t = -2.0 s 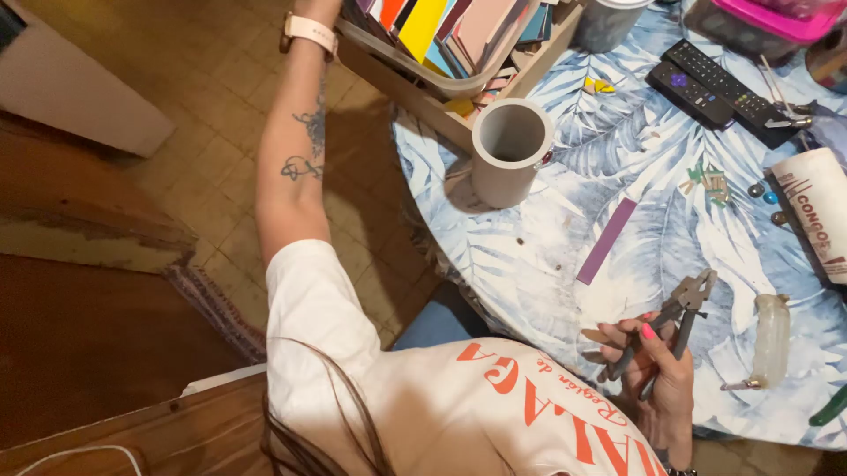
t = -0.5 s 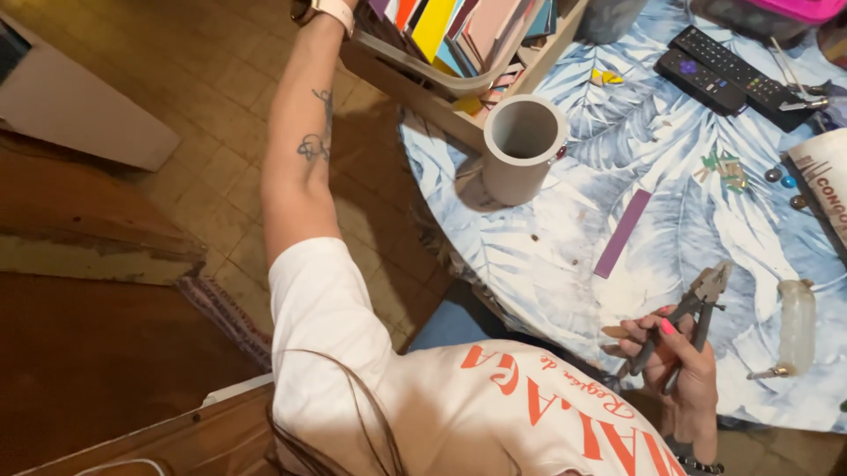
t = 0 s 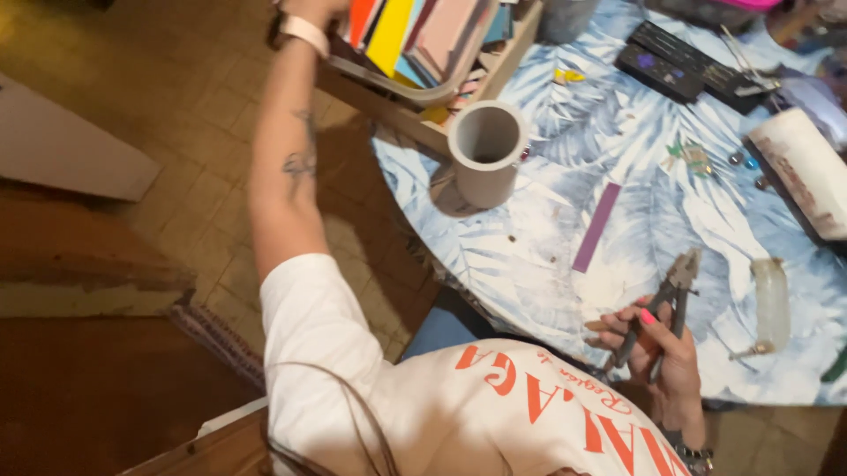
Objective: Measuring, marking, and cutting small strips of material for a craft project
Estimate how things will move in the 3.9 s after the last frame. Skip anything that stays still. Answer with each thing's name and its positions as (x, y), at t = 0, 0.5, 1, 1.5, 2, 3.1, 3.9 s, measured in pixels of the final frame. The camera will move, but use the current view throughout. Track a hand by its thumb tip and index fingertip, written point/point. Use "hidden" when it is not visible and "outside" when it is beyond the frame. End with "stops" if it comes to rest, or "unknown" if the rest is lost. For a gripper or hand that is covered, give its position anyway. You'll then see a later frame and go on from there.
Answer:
dark grey pliers: (666, 304) (689, 307) outside hidden hidden hidden hidden
purple glass strip: (596, 227) (596, 227) (596, 227) (596, 227) (596, 227) (656, 207) (652, 239)
right hand: (642, 316)/(637, 304) (664, 313)/(653, 302) outside outside (717, 190)/(743, 171) (717, 188)/(719, 187) (715, 254)/(720, 255)

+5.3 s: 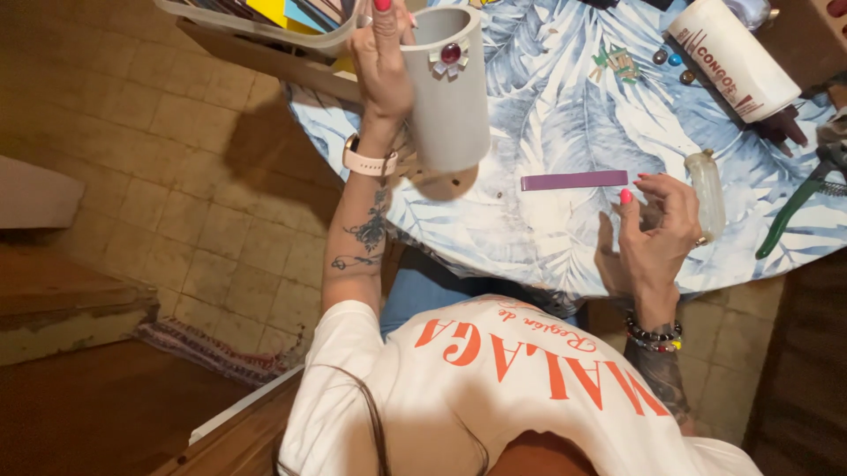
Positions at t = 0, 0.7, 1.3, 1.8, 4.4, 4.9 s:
purple glass strip: (573, 180) (563, 188) (552, 196) (576, 202) (570, 197) (567, 180)
grey cylindrical vase with a gem: (445, 87) (440, 63) (431, 59) stops
glass cutter with translucent handle: (707, 194) (707, 194) (707, 194) (717, 179) (745, 154) (745, 154)
left hand: (379, 7)/(403, 62) (401, 52)/(411, 68) (548, 178)/(548, 187) (546, 171)/(548, 186) (539, 201)/(545, 185) (536, 186)/(540, 171)
right hand: (633, 193)/(639, 185) (582, 201)/(593, 187) (578, 209)/(573, 194) (704, 194)/(740, 190) outside unknown

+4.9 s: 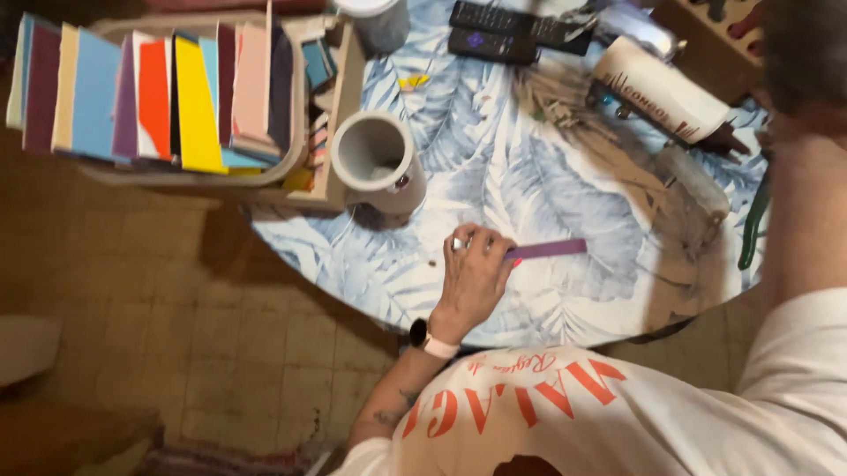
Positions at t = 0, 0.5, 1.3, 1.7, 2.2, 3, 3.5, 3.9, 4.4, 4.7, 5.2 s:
clear plastic ruler: hidden (662, 236) (599, 317) (599, 317) (599, 317) (599, 317) (599, 317) (599, 317) (599, 317) (604, 312) (603, 291)
black marker pen: hidden (761, 286) (627, 280) (636, 271) (593, 309) (581, 292) (577, 278) (585, 279) (740, 278) (685, 273) (657, 272)
left hand: (512, 262)/(512, 248) (489, 262)/(495, 224) (600, 333)/(580, 320) (565, 314)/(556, 293) (517, 321)/(514, 314) (514, 303)/(526, 287) (524, 298)/(529, 278) (529, 298)/(527, 280) (479, 284)/(467, 265) (479, 279)/(475, 267) (480, 280)/(477, 269)

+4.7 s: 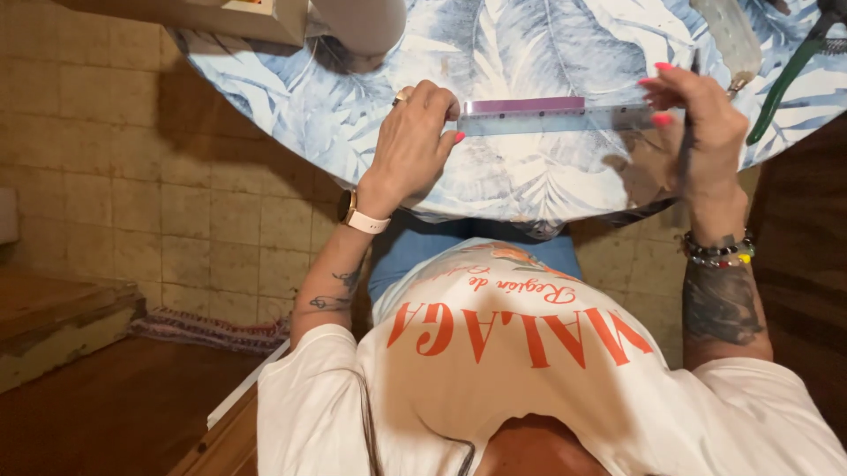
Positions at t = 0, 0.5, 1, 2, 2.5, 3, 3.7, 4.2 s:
clear plastic ruler: (593, 120) (594, 113) (683, 58) (583, 109) (573, 101) (578, 99) (582, 95) (587, 97)
black marker pen: (688, 122) (654, 130) (815, 137) (665, 141) (649, 137) stops
left hand: (453, 131)/(450, 115) (455, 131)/(452, 116) (471, 118)/(478, 99) (527, 191)/(524, 143) (527, 196)/(511, 138) (524, 190)/(510, 140) stops
right hand: (661, 109)/(661, 69) (606, 121)/(632, 107) (731, 117)/(766, 91) (603, 153)/(633, 118) (591, 143)/(620, 120) stops

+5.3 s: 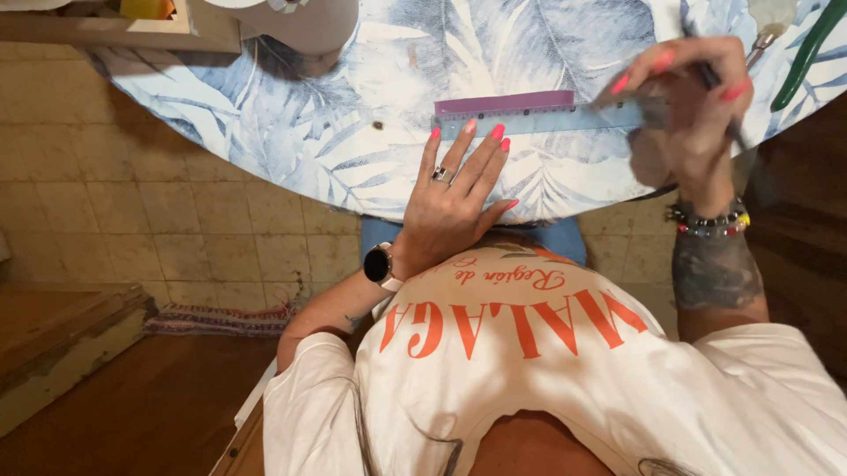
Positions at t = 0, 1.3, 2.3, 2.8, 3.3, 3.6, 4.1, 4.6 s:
black marker pen: (720, 99) (545, 85) (568, 83) (563, 84) (565, 81) (595, 76) (589, 78) (587, 79)
left hand: (518, 198)/(504, 149) (522, 238)/(504, 147) (525, 237)/(501, 150) stops
right hand: (736, 93)/(669, 63) (474, 97)/(478, 104) (495, 95)/(501, 101) (490, 97)/(497, 103) (490, 94)/(496, 103) (518, 91)/(523, 97) stops

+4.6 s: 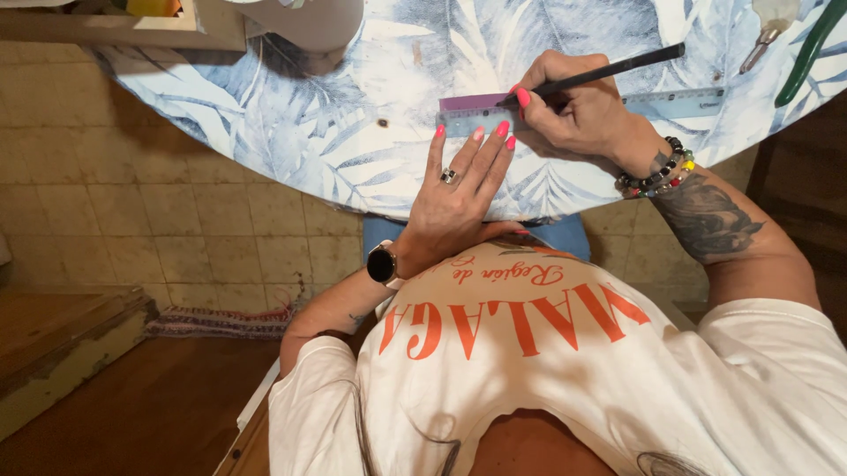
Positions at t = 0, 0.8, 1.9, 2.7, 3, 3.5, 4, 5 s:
black marker pen: (592, 75) (616, 74) (639, 72) (637, 73) (636, 73) (646, 69) (662, 73) (683, 68)
right hand: (518, 91)/(524, 96) (539, 95)/(541, 94) (561, 91)/(562, 90) (559, 91)/(562, 94) (559, 91)/(562, 94) (565, 92)/(562, 90) (582, 92)/(581, 94) (597, 90)/(594, 87)

